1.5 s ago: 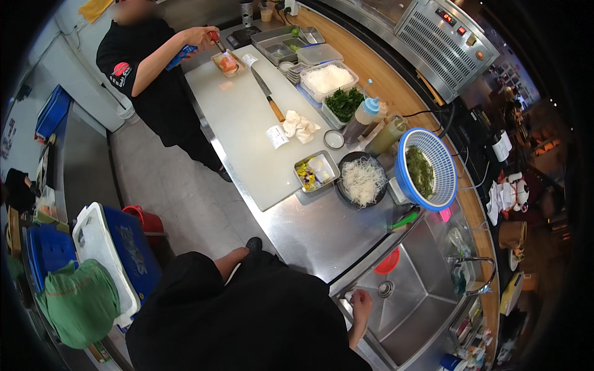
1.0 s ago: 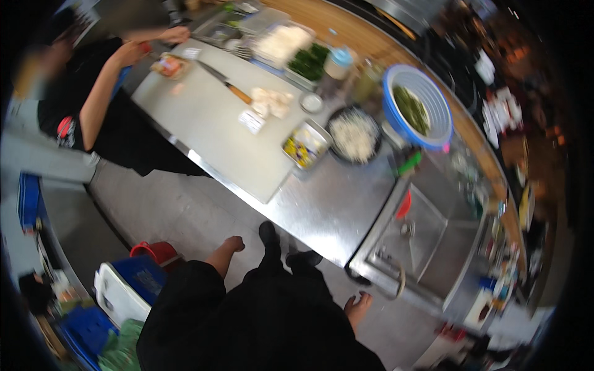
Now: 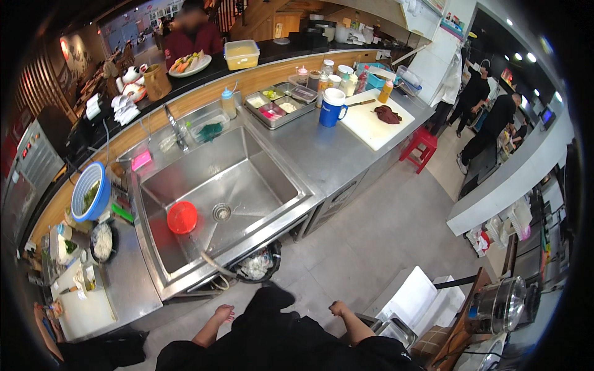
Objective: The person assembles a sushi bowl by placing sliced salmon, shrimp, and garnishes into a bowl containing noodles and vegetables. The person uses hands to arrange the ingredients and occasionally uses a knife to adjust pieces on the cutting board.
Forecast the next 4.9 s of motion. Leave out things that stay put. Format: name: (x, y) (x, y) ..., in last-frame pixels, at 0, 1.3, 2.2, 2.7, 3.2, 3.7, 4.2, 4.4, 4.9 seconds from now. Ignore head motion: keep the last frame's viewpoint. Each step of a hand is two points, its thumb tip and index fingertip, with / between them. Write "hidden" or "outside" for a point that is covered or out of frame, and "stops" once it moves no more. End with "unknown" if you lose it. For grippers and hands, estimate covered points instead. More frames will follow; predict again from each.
black square plastic tray: hidden hidden (299, 37) (316, 25) (300, 183) (237, 261) (118, 294) stops
left hand: (234, 305)/(234, 308) (297, 242)/(294, 246) (338, 247)/(335, 251) (332, 250)/(330, 253) (307, 268)/(304, 269) (341, 341)/(345, 339) (281, 348)/(284, 345) (270, 362)/(273, 360) outside
right hand: (327, 310)/(330, 310) (314, 34)/(311, 34) (307, 30)/(305, 29) (327, 39)/(327, 37) (318, 183)/(317, 178) (246, 247)/(247, 242) (134, 300)/(127, 296) (140, 295)/(136, 290) (110, 244)/(111, 239)

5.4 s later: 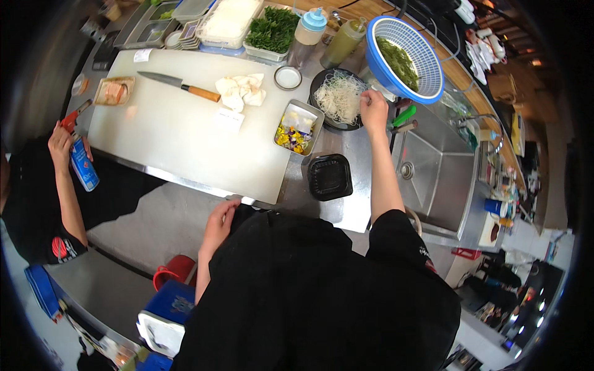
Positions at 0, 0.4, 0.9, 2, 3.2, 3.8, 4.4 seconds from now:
pinch of white shredded radish: (358, 95) (369, 95) (333, 167) stops
metal tin of edible flowers: (299, 128) (299, 128) (299, 128) (299, 128) (301, 135) (294, 114) (294, 114)
green shiso leaf: hidden hidden hidden hidden (237, 30) (291, 160) (306, 183)
green shiso leaf: hidden hidden hidden hidden (237, 31) (289, 160) (303, 185)
left hand: (232, 209)/(234, 202) (229, 157)/(232, 156) (228, 158)/(230, 157) (222, 125)/(223, 122) (223, 34)/(223, 34) (284, 153)/(278, 141) (295, 189)/(292, 186)
right hand: (362, 100)/(360, 97) (377, 100)/(381, 96) (347, 175)/(351, 167) (350, 173)/(355, 166) (310, 152)/(313, 152) (302, 168)/(299, 166) (303, 188)/(303, 188)

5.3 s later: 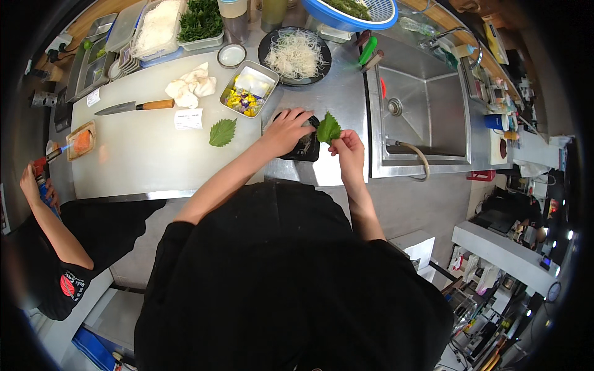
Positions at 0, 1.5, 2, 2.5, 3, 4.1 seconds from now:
black square plastic tray: (300, 139) (313, 137) stops
green shiso leaf: (328, 129) (310, 131) stops
left hand: (299, 136)/(307, 127) (302, 141)/(303, 130) (205, 175)/(202, 171) (206, 160)/(201, 163) (203, 161)/(200, 164) (211, 165)/(206, 166)
right hand: (334, 141)/(337, 136) (323, 141)/(324, 139) (264, 127)/(270, 126) (259, 134)/(260, 126) (260, 153)/(258, 143) (254, 180)/(250, 171)

